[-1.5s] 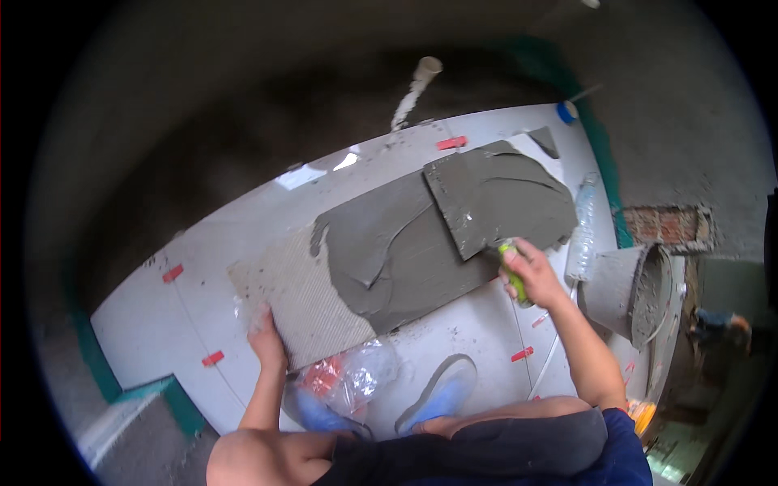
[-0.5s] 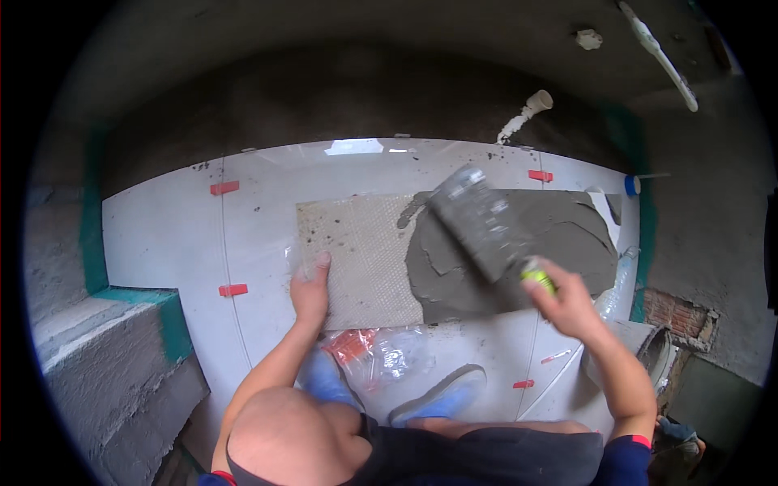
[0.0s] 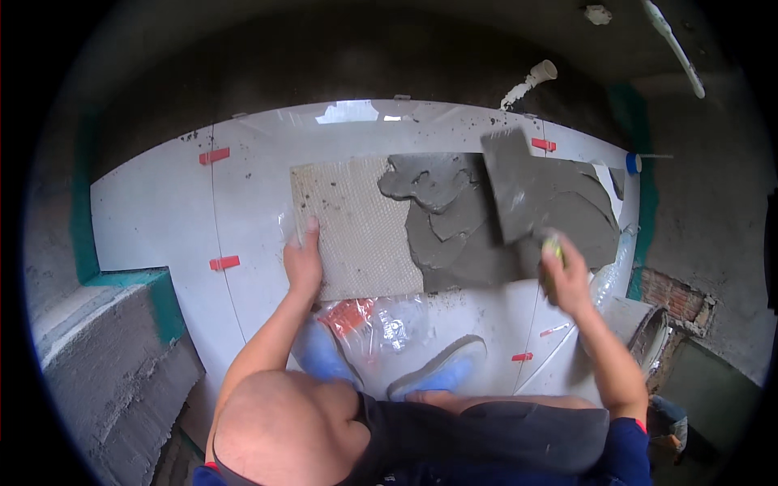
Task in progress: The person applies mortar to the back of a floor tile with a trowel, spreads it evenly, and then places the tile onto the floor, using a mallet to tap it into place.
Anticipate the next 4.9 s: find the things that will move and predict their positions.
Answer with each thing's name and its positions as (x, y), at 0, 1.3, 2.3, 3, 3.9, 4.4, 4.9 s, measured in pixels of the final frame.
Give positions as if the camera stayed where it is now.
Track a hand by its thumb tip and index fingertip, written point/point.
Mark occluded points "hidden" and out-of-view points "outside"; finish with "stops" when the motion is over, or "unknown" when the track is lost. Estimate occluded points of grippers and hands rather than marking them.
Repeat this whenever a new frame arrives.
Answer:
large rectangular floor tile: (462, 222) (467, 224) (464, 220) (457, 217) (450, 216) (452, 208) (453, 207)
flat trowel with green handle: (520, 200) (499, 241) (440, 230) (426, 157) (377, 256) (425, 252) (419, 297)
left hand: (314, 221)/(304, 224) (313, 217)/(316, 224) (310, 219)/(320, 226) (307, 218)/(322, 234) (301, 213)/(324, 226) (291, 195)/(310, 205) (294, 196)/(311, 206)
right hand: (539, 251)/(537, 238) (510, 295)/(523, 273) (484, 263)/(487, 231) (471, 192)/(484, 173) (423, 270)/(434, 256) (475, 285)/(478, 270) (476, 310)/(472, 305)

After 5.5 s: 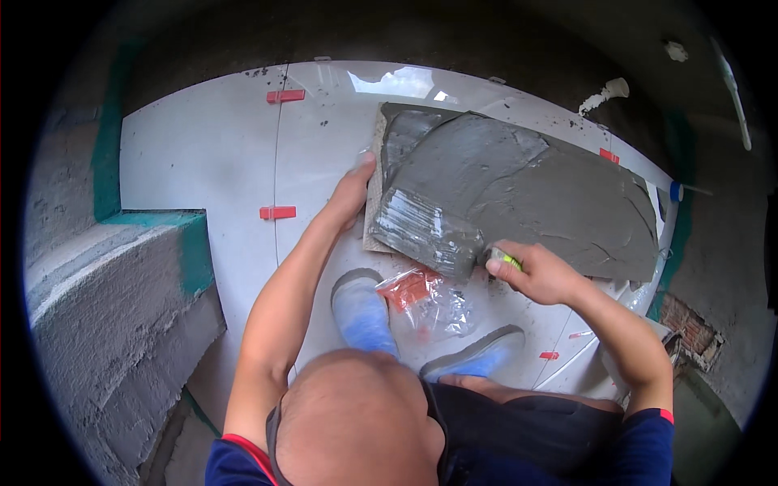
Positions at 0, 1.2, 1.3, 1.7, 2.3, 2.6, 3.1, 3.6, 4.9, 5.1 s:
flat trowel with green handle: (444, 239) (432, 298) (442, 253) (464, 136) (456, 93) (485, 82) (433, 231) (429, 295) (612, 314) (628, 308)
left hand: (370, 154)/(386, 167) (372, 155)/(391, 170) (372, 154)/(391, 172) (372, 152)/(392, 171) (372, 156)/(391, 172) (374, 157)/(392, 170) (373, 158)/(395, 167) (368, 153)/(391, 165) (340, 150)/(364, 160) (339, 149)/(363, 159)
right hand: (491, 266)/(491, 261) (490, 310)/(487, 290) (502, 289)/(501, 267) (513, 180)/(521, 165) (511, 125)/(523, 126) (521, 127)/(536, 133) (490, 249)/(498, 244) (490, 296)/(487, 288) (589, 343)/(587, 339) (607, 333)/(597, 331)

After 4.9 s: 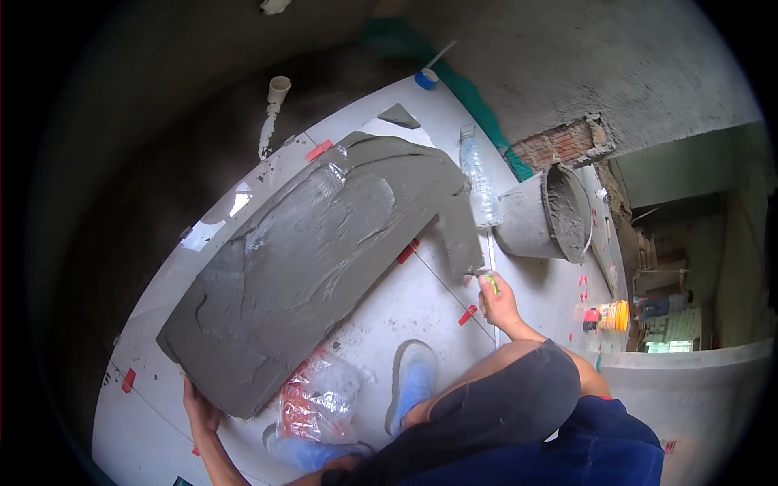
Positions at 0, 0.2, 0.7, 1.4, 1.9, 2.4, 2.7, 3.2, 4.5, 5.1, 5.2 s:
large rectangular floor tile: (310, 261) (309, 257) (308, 252) (310, 254) (310, 255) (309, 261) (306, 263) (324, 280) stops
flat trowel with green handle: (466, 243) (471, 224) (466, 213) (487, 204) (494, 203) (570, 242) (527, 266) hidden hidden hidden hidden
left hand: (183, 373)/(201, 359) (182, 373)/(200, 359) (184, 373)/(199, 359) (182, 373)/(200, 358) (186, 375)/(204, 360) (199, 370)/(218, 359) (195, 377)/(216, 366) (198, 390)/(217, 378) (193, 394)/(213, 382) stops
right hand: (478, 281)/(475, 277) (482, 257)/(475, 263) (476, 241)/(468, 252) (495, 236)/(497, 236) (514, 217)/(509, 228) (581, 264)/(585, 258) (411, 131)/(424, 129) (271, 155)/(274, 147) (282, 124)/(300, 115) (286, 120)/(304, 113) (275, 139)/(292, 126)

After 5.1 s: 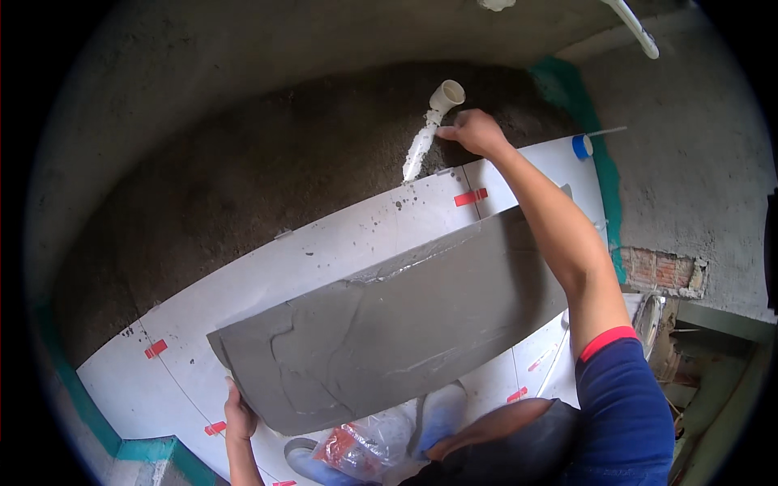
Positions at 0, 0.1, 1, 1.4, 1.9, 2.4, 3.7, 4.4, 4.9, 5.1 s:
large rectangular floor tile: (407, 322) (406, 321) (406, 320) (408, 320) (409, 321) (406, 320) (430, 303) (449, 300) (462, 294) (404, 355)
left hand: (227, 379)/(252, 370) (226, 380)/(251, 371) (228, 380)/(251, 370) (228, 379)/(251, 369) (228, 377)/(254, 367) (229, 376)/(255, 366) (225, 370)/(244, 356) (203, 370)/(221, 352) (138, 399)/(151, 375) (129, 456)/(136, 430)
right hand: (439, 135)/(458, 133) (421, 154)/(442, 144) (437, 145)/(425, 129) (440, 137)/(430, 117) (447, 135)/(431, 117) (434, 155)/(417, 141) (584, 205)/(563, 222) (615, 202)/(596, 211) (627, 169)/(607, 152) (594, 156)/(567, 136)

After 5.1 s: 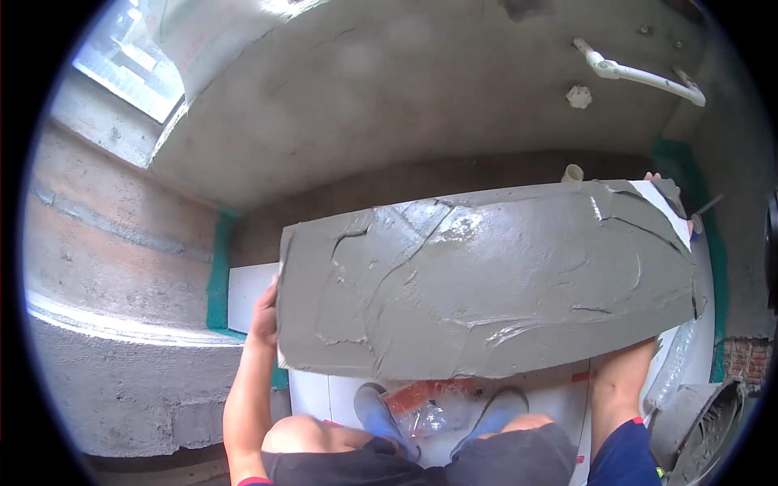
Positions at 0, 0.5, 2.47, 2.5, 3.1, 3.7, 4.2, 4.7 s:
large rectangular floor tile: (492, 277) (443, 287) (458, 217) (458, 220) (456, 219) (457, 214) (460, 210) (465, 213)
left hand: (276, 279)/(298, 275) (189, 351)/(197, 330) (282, 211)/(295, 215) (284, 212)/(296, 216) (307, 206)/(314, 214) (314, 195)/(318, 207) (327, 198)/(320, 208) (326, 195)/(330, 209)
right hand: (659, 203)/(635, 188) (632, 208)/(604, 185) (595, 215)/(589, 232) (595, 217)/(588, 234) (585, 214)/(581, 236) (579, 210)/(580, 232) (578, 215)/(583, 235) (582, 220)/(592, 232)

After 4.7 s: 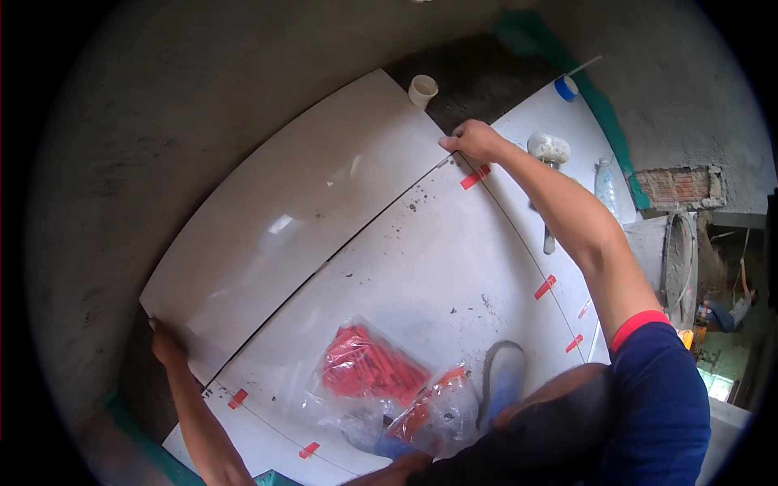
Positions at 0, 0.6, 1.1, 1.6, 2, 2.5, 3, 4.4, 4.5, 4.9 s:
notched trowel with wooden handle: (562, 194) (562, 194) (562, 194) (562, 194) (558, 202) (561, 212) (587, 260) (595, 259) stops
white-headed rubber mallet: (548, 158) (548, 158) (548, 158) (548, 158) (548, 158) (548, 158) (548, 158) (350, 153) (343, 151) (350, 138)
left hand: (151, 317)/(166, 322) (176, 310)/(182, 326) (193, 317)/(184, 325) (240, 265)/(211, 259) (255, 281)/(216, 271) (250, 288)/(212, 276) (277, 256)/(230, 243) unknown
right hand: (442, 144)/(457, 149) (451, 143)/(464, 144) (455, 139)/(465, 136) (582, 147)/(586, 141) (567, 176)/(570, 172) (574, 220)/(575, 210) (562, 207)/(571, 195) (369, 197)/(364, 167) (369, 189)/(363, 160) (371, 172)/(364, 152)

